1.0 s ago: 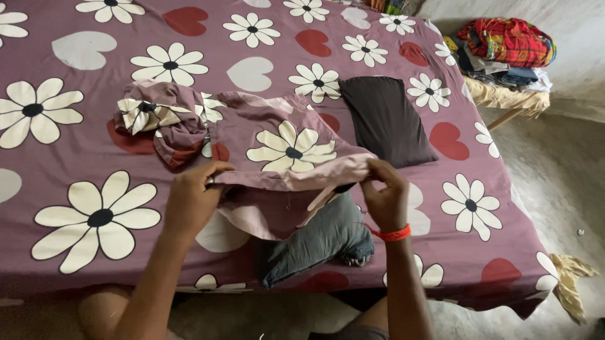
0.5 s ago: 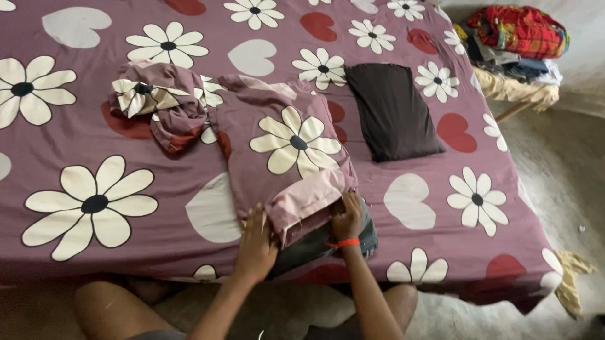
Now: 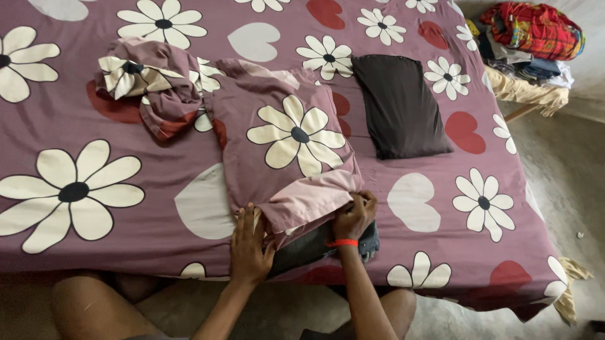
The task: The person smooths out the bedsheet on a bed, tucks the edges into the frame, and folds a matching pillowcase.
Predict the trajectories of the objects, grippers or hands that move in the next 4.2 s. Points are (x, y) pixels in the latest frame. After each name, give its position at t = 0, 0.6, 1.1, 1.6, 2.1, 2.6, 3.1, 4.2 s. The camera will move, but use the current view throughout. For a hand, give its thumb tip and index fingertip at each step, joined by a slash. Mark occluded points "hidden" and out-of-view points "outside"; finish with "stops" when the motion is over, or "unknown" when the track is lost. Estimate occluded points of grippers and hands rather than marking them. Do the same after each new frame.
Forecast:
purple floral pillowcase: (286, 149) (289, 148) (289, 176) (287, 172) (288, 173) (292, 173) (303, 164) (313, 152)
grey-green pillow: (312, 246) (311, 252) (285, 298) (290, 294) stops
left hand: (274, 241)/(261, 210) (278, 231)/(263, 204) (241, 272)/(238, 230) (235, 240)/(249, 211) (212, 235)/(223, 218) (240, 212)/(244, 207) (216, 149)/(225, 127) (205, 63)/(195, 66)
right hand: (347, 201)/(350, 194) (357, 197)/(357, 188) (349, 262)/(348, 246) (376, 234)/(372, 219) (368, 213)/(374, 204) (410, 188)/(406, 184) (442, 140)/(440, 133) (482, 139)/(470, 129)

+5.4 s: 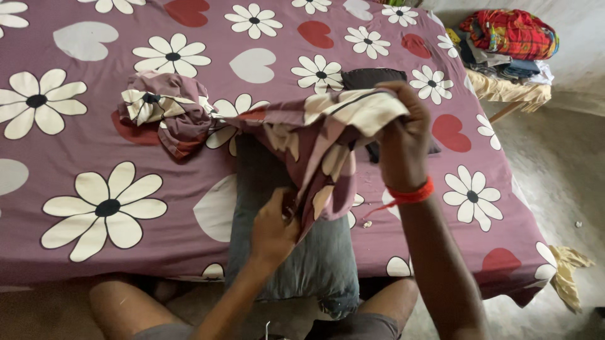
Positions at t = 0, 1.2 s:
purple floral pillowcase: (317, 142) (255, 113)
left hand: (297, 208)/(290, 191) outside
right hand: (380, 105)/(374, 93) (461, 49)/(448, 69)

